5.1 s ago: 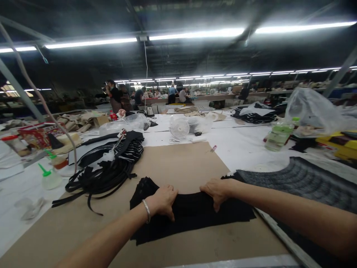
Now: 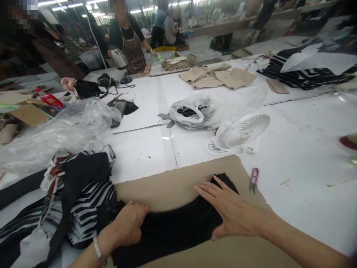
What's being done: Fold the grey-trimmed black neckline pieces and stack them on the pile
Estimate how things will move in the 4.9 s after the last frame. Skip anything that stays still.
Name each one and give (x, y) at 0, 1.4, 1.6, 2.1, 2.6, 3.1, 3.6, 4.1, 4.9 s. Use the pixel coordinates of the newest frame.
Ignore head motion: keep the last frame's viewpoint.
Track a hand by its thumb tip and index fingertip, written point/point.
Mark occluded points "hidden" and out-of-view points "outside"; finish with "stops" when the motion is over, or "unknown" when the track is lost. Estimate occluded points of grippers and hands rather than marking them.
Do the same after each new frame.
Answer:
stack of black neckline pieces: (176, 231) (163, 165) (168, 162) (153, 165) (170, 159) stops
small white desk fan: (241, 132) (241, 132) (241, 132) (241, 132) (253, 133) (266, 133) (264, 136) stops
white power bank: hidden hidden hidden hidden hidden (263, 157) (275, 161) (282, 162) (282, 162)
pink thread snips: (254, 179) (254, 179) (254, 179) (254, 179) (254, 179) (254, 179) (254, 179) (260, 181) (282, 186)
left hand: (137, 233)/(148, 217) (139, 165)/(151, 150) (160, 168)/(164, 153) (191, 165)/(191, 157) unknown
right hand: (215, 230)/(198, 187) (188, 160)/(179, 147) (188, 159)/(177, 145) (249, 161)/(245, 161) (250, 137)/(245, 131) (272, 147)/(268, 149) (297, 169)/(285, 161) (276, 188)/(272, 186) unknown

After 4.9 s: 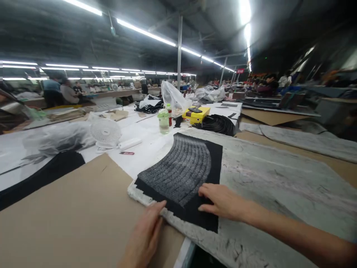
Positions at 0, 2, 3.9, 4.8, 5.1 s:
grey-trimmed black neckline piece: (205, 182) (166, 185) outside outside outside
left hand: (157, 218)/(164, 203) outside/(106, 232) unknown
right hand: (199, 206)/(201, 198) (129, 188)/(135, 191) unknown

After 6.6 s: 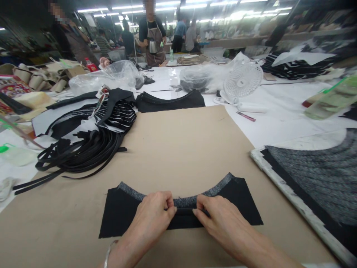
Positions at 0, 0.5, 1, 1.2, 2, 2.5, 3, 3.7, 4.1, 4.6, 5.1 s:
narrow black fabric strip: (185, 212) (187, 222) (188, 233) (184, 234) (183, 235) (183, 238) (181, 227) (181, 205) stops
left hand: (171, 208)/(172, 213) (172, 217)/(172, 223) (171, 230)/(173, 224) (167, 231)/(170, 225) (166, 232)/(169, 215) (165, 236)/(169, 213) (165, 223)/(165, 219) (168, 203)/(169, 207) stops
right hand: (199, 209)/(201, 216) (204, 217)/(206, 227) (205, 233)/(192, 219) (203, 235)/(188, 216) (200, 235)/(188, 213) (201, 237)/(191, 214) (197, 226)/(197, 228) (194, 201)/(196, 211) stops

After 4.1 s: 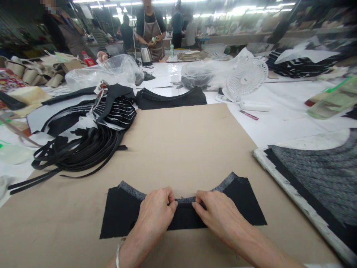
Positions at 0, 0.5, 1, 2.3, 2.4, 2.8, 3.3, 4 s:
left hand: (172, 203)/(172, 206) (172, 203)/(173, 207) (173, 205)/(173, 208) (193, 197)/(194, 188) (186, 214)/(192, 205) (180, 223)/(194, 207) (180, 221)/(197, 208) (195, 218)/(211, 203)
right hand: (199, 201)/(201, 211) (198, 201)/(200, 211) (199, 201)/(201, 212) (200, 204)/(200, 203) (201, 202)/(202, 201) (214, 199)/(217, 204) (214, 195)/(216, 201) (221, 195)/(228, 192)

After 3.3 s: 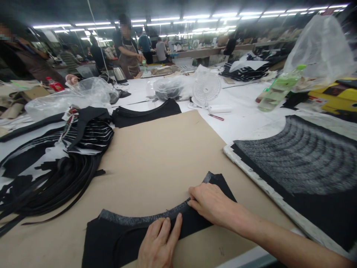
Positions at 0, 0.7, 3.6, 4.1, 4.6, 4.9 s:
narrow black fabric strip: (168, 218) (170, 218) hidden hidden (178, 208) (178, 221)
left hand: (166, 235)/(180, 216) (181, 226)/(192, 207) unknown
right hand: (193, 199)/(196, 204) (199, 196)/(205, 192) (210, 188)/(203, 187) unknown

